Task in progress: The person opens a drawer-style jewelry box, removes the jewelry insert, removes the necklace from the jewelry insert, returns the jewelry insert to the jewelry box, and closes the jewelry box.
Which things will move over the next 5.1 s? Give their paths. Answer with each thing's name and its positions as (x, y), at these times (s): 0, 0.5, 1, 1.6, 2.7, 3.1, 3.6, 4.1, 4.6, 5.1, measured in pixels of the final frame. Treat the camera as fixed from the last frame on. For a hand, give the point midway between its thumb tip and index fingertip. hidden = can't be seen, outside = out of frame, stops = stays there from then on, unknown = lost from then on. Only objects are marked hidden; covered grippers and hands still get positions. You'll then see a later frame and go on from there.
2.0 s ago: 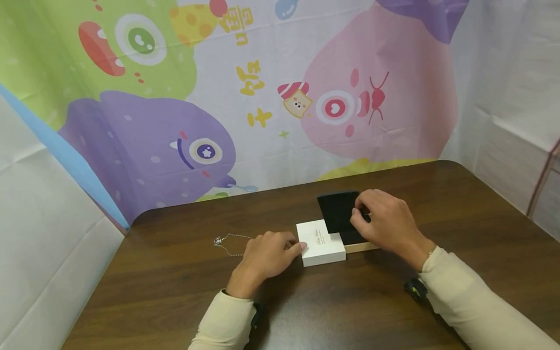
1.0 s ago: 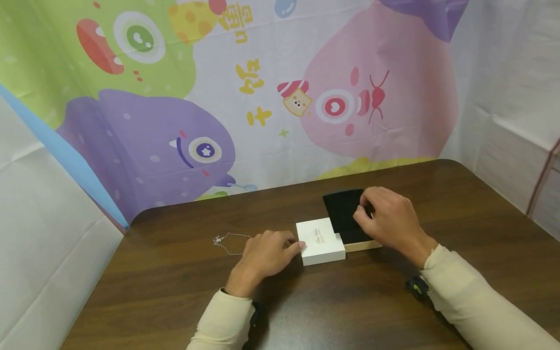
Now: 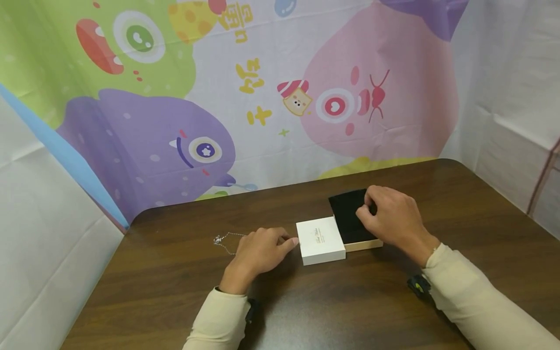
black velvet jewelry insert: (350, 215) (351, 216) (352, 217) (353, 218) (353, 221) (353, 223) stops

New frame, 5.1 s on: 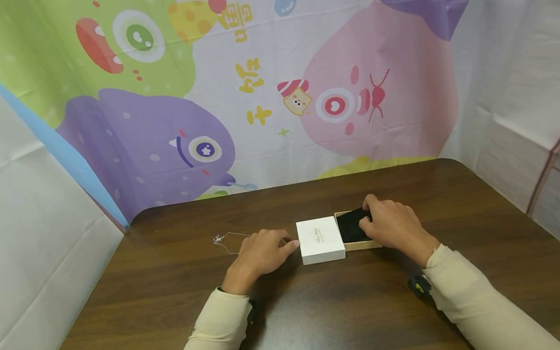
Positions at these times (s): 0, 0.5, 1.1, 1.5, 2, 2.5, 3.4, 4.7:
left hand: (292, 239) (292, 239) (292, 239) (292, 239) (292, 239) (292, 239) (292, 239) (302, 233)
right hand: (359, 212) (359, 215) (362, 218) (363, 219) stops

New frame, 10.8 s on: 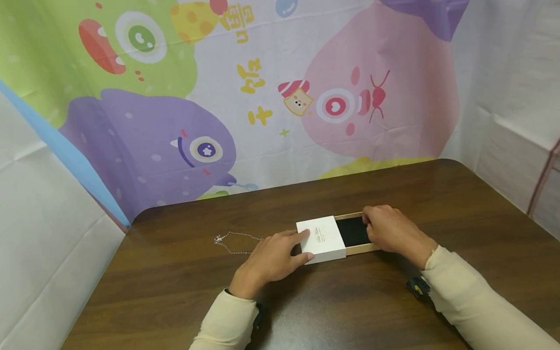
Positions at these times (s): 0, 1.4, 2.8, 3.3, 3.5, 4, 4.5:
right hand: (361, 221) (359, 222) (354, 225) (352, 225) (351, 225) stops

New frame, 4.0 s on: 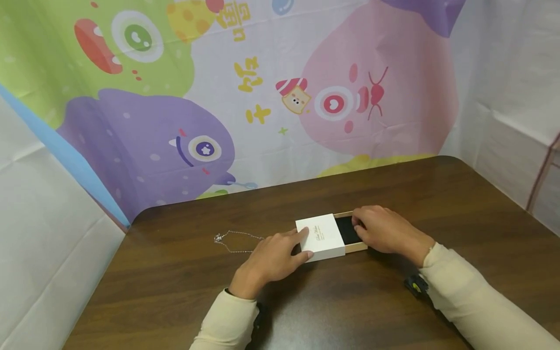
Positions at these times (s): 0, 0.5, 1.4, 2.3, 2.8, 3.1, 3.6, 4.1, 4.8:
right hand: (348, 225) (347, 225) (345, 226) (343, 229) (343, 229) (342, 228) (340, 224) stops

